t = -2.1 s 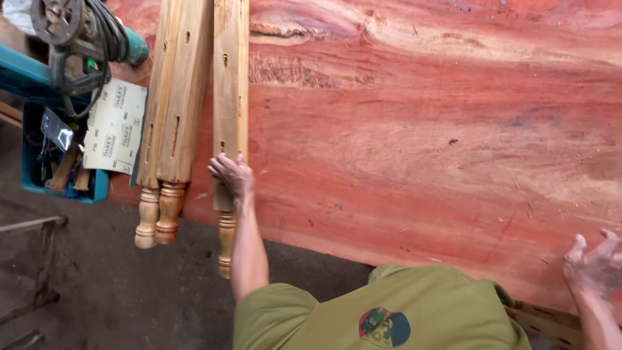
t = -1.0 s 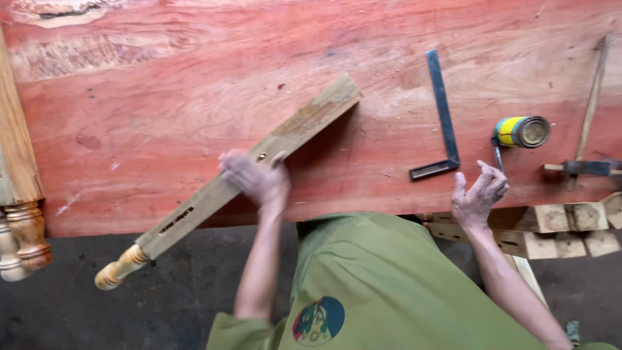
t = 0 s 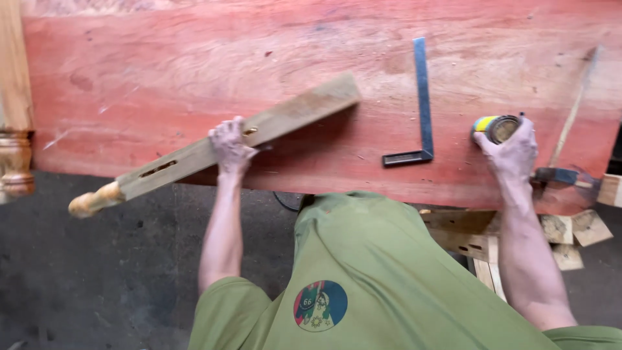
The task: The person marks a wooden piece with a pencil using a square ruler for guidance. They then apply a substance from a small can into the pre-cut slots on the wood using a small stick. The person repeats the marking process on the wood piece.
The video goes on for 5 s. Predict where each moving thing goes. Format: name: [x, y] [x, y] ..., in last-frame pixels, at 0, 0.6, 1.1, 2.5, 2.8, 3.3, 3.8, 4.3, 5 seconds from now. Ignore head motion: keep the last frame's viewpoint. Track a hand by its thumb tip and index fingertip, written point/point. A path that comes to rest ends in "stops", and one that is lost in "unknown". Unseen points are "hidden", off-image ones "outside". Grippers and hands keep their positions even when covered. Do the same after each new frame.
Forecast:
metal try square: [425, 112] [425, 112] [420, 115] [223, 126] stops
pencil: [522, 117] [514, 124] [428, 130] [282, 98] [281, 99] [284, 91] [307, 111] [297, 127] [294, 127]
small yellow can: [497, 130] [498, 129] [487, 140] stops
left hand: [275, 149]/[241, 124] [249, 162]/[226, 127] [297, 145]/[280, 129] [227, 129]/[225, 114] stops
right hand: [477, 133]/[517, 119] [472, 130]/[514, 126] [413, 138]/[427, 141] [276, 105]/[282, 103] [275, 104]/[281, 105] [271, 97]/[275, 88] [304, 94]/[291, 105] [284, 119]/[287, 119] [282, 117]/[286, 120]

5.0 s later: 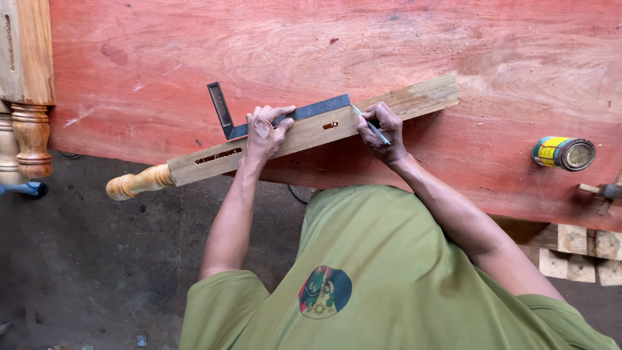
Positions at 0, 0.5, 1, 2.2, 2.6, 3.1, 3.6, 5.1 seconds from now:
metal try square: [284, 117] [284, 116] [285, 123] [354, 144] [339, 140] [340, 140] [340, 143] [354, 144]
pencil: [371, 126] [371, 126] [372, 154] hidden [368, 165] [368, 162] [366, 174] [384, 145]
left hand: [294, 120]/[295, 109] [293, 120]/[294, 109] [306, 127]/[310, 121] [317, 117]/[310, 111] [301, 116]/[296, 106] [311, 112]/[305, 100] [317, 105]/[313, 94] [329, 110]/[328, 97]
right hand: [362, 115]/[366, 119] [361, 115]/[366, 119] [374, 126]/[357, 108] [363, 176]/[372, 191] [349, 171]/[357, 178] [346, 171]/[353, 174] [350, 187]/[353, 184] [383, 148]/[381, 134]

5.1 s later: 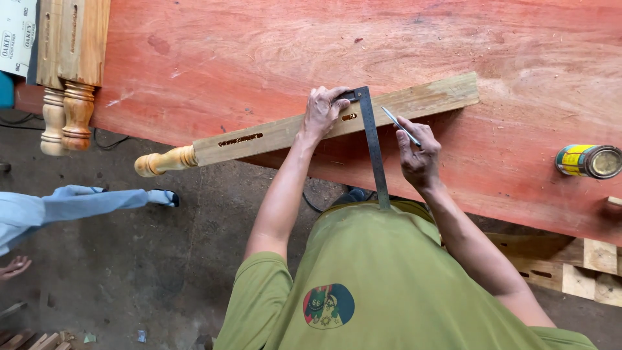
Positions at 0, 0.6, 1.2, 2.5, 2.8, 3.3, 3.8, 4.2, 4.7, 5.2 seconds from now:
wooden table leg with slots: [313, 126] [313, 126] [313, 126] [313, 126] [313, 126] [306, 129] [329, 133] [336, 137] stops
metal try square: [371, 134] [371, 133] [371, 132] [370, 132] [360, 38] [454, 70] [398, 88] [368, 98] [372, 90] [372, 88]
pencil: [401, 126] [387, 113] [388, 110] [394, 106] [431, 116] [503, 137] [432, 141] [397, 143] stops
left hand: [349, 100]/[350, 87] [349, 99]/[350, 87] [351, 99]/[349, 89] [347, 99]/[344, 91] [326, 84]/[321, 90] [312, 136]/[317, 109] [359, 148]/[335, 124] [370, 154]/[365, 125] [367, 149]/[383, 121] [369, 147]/[385, 119]
right hand: [400, 130]/[398, 116] [382, 119]/[382, 104] [382, 115]/[382, 101] [390, 110]/[389, 101] [388, 134]/[390, 104] [483, 115]/[475, 133] [417, 129]/[417, 132] [386, 134]/[386, 135] [384, 130]/[383, 131] [386, 129]/[384, 129]

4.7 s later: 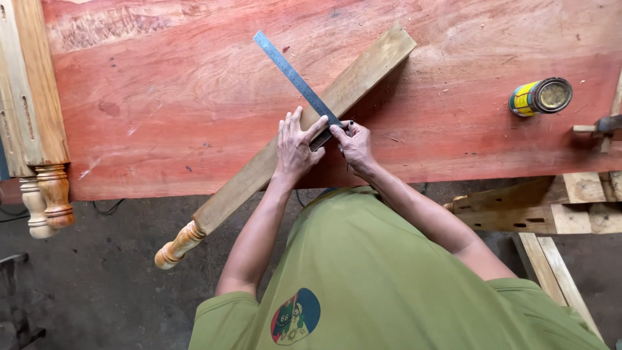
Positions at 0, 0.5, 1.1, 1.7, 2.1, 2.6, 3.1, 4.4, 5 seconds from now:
wooden table leg with slots: [294, 143] [294, 143] [294, 143] [294, 143] [294, 143] [294, 143] [294, 143] [270, 131] [267, 134]
metal try square: [308, 92] [307, 91] [307, 89] [309, 91] [307, 92] [308, 90] [306, 91] [476, 47] [471, 78]
pencil: [350, 134] [350, 132] [350, 132] [360, 107] [336, 103] [352, 118] [334, 101] [476, 122] [472, 150]
left hand: [322, 148]/[326, 118] [322, 147]/[327, 116] [323, 146]/[327, 115] [322, 147]/[326, 116] [322, 148]/[326, 117] [322, 148]/[326, 118] [322, 148]/[325, 118] [292, 110]/[277, 103] [300, 130]/[275, 103]
right hand: [332, 127]/[332, 127] [334, 125]/[333, 125] [334, 124]/[333, 126] [359, 96]/[351, 102] [334, 107]/[328, 101] [348, 120]/[347, 119] [335, 107]/[328, 100] [471, 92]/[465, 103] [465, 120]/[462, 128]

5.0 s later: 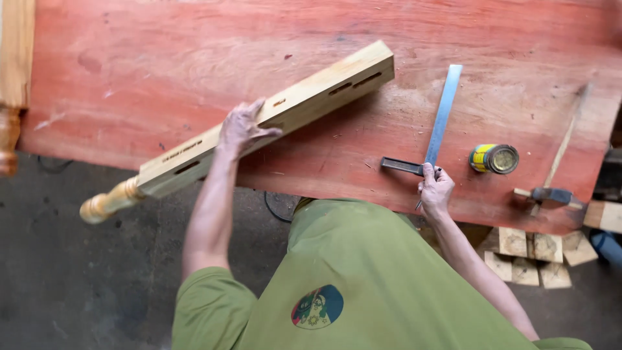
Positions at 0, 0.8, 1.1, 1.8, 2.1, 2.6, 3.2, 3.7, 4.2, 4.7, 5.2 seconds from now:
wooden table leg with slots: [248, 131] [246, 131] [263, 143] stops
metal try square: [439, 128] [457, 136] [491, 137] [408, 103] [349, 116] [355, 126] [357, 126] [350, 127] stops
pencil: [428, 191] [421, 204] [443, 204] [437, 162] [435, 146] [431, 120] [432, 118] [433, 118] [431, 120] [430, 121] [421, 130]
left hand: [280, 136]/[263, 104] [356, 122]/[317, 84] [407, 107]/[424, 59] [396, 115]/[393, 104] [342, 129]/[346, 108] [348, 134]/[350, 123] [353, 129]/[342, 110] [312, 127]/[298, 126] [317, 131]/[298, 124] [317, 135]/[297, 123] [317, 133]/[293, 115]
right hand: [428, 164]/[423, 170] [429, 179]/[422, 182] [455, 181]/[448, 187] [396, 154]/[396, 155] [381, 148]/[379, 145] [416, 120]/[422, 112] [415, 116]/[421, 113] [417, 114]/[423, 110] [415, 115]/[421, 111] [416, 115]/[421, 110] [440, 104]/[416, 107]

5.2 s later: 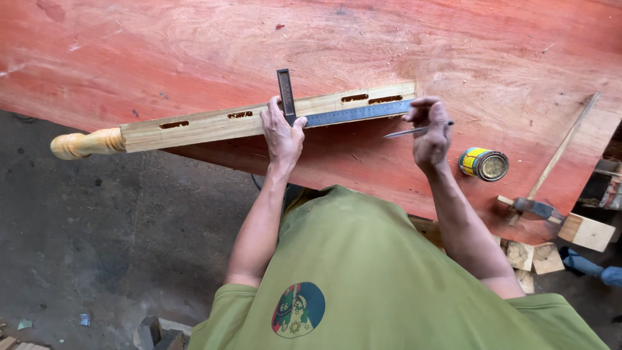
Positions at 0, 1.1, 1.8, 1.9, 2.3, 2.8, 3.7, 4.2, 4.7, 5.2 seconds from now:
metal try square: [340, 116] [338, 118] [337, 118] [337, 119] [338, 120] [322, 149] [335, 123] [339, 130] stops
pencil: [416, 129] [370, 133] [369, 133] [367, 134] [391, 144] [361, 179] [352, 164] [372, 163] [366, 154] [361, 145]
left hand: [305, 118]/[280, 96] [304, 120]/[279, 97] [304, 120]/[280, 98] [304, 120]/[280, 98] [308, 118]/[284, 99] [309, 116]/[302, 118] [321, 94]/[330, 76] [326, 96]/[321, 82] stops
right hand: [441, 104]/[414, 103] [351, 127]/[348, 126] [349, 127]/[348, 127] [347, 127]/[346, 127] [371, 129]/[369, 131] [364, 163]/[363, 153] [341, 157]/[333, 166] [367, 159]/[363, 157] [360, 151]/[362, 141] [356, 141]/[355, 134]

